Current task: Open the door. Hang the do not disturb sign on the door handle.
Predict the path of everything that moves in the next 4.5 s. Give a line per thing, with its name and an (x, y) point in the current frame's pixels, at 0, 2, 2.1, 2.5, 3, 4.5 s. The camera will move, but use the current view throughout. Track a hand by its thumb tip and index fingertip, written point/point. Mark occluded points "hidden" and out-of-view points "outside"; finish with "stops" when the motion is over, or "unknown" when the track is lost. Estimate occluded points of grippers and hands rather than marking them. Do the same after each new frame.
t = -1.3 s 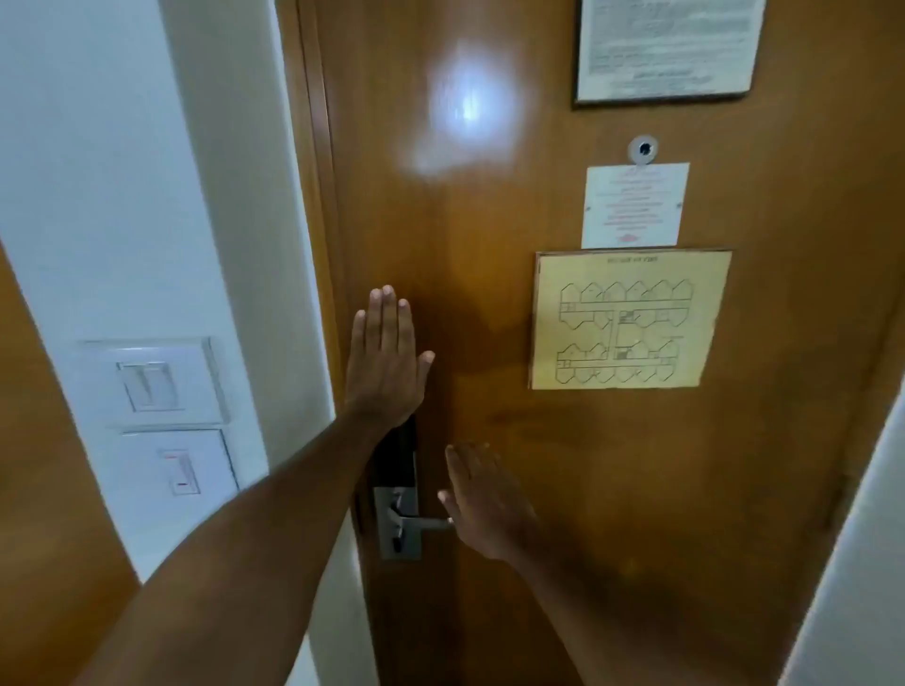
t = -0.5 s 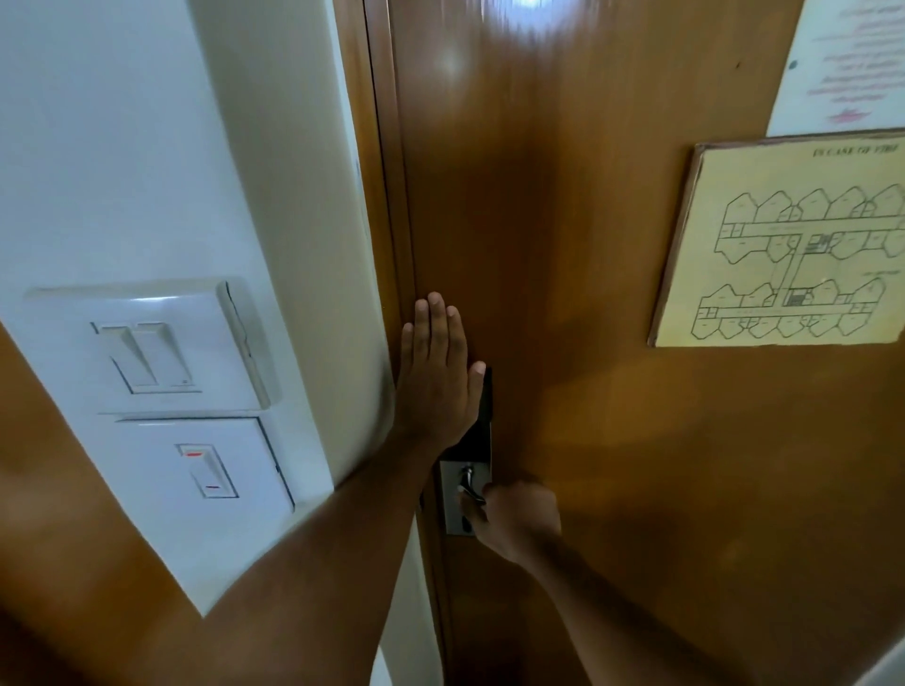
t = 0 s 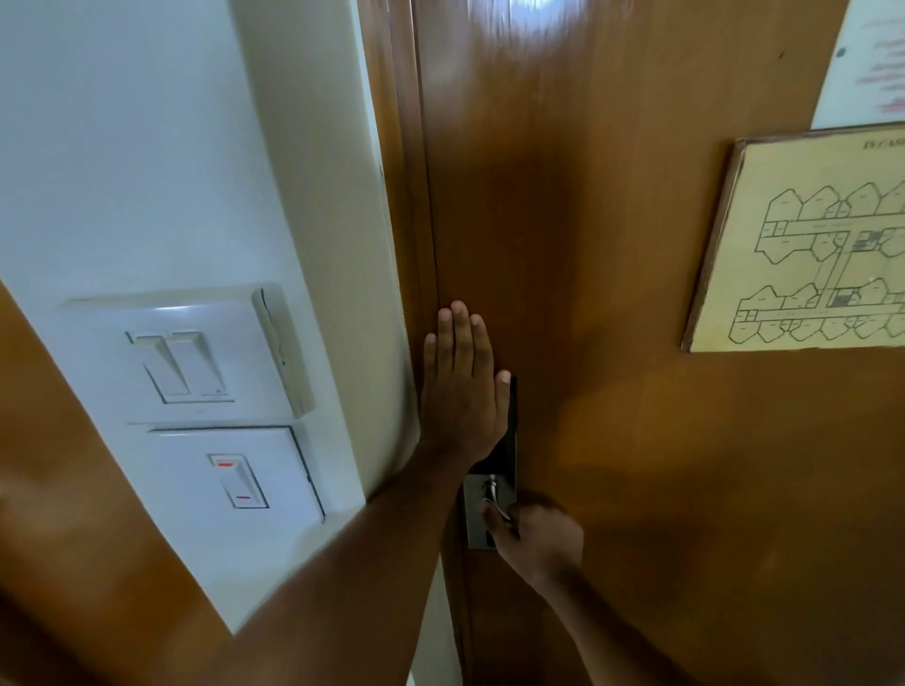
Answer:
brown wooden door: (679, 354) hidden outside outside outside outside

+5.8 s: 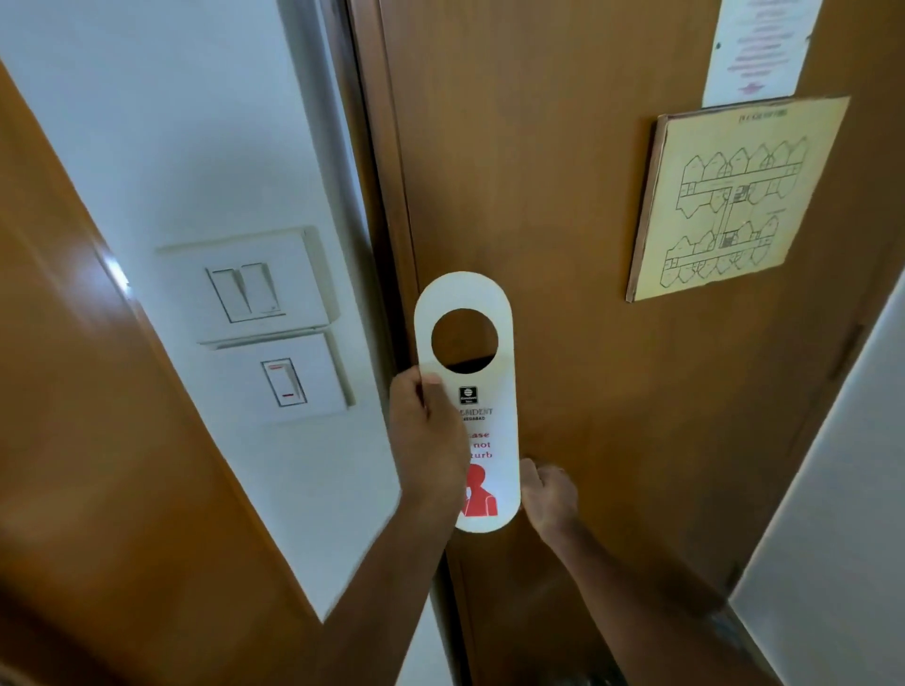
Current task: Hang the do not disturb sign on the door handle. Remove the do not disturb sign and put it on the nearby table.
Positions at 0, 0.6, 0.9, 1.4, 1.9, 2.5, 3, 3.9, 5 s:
brown wooden door: (622, 325) (598, 287) (594, 278) (587, 271) (583, 268) (600, 273) stops
white do not disturb sign: (470, 405) (453, 375) (450, 366) (452, 356) (451, 350) (451, 351) (507, 357) outside outside
left hand: (433, 372)/(434, 368) (424, 351)/(423, 348) (420, 342)/(423, 342) (422, 335)/(423, 336) (422, 331)/(425, 332) (422, 331)/(426, 332) (488, 337)/(483, 335) outside outside
right hand: (522, 458)/(513, 488) (502, 432)/(497, 455) (495, 425)/(490, 440) (489, 415)/(482, 433) (487, 407)/(479, 418) (487, 399)/(484, 419) (539, 353)/(523, 355) outside outside

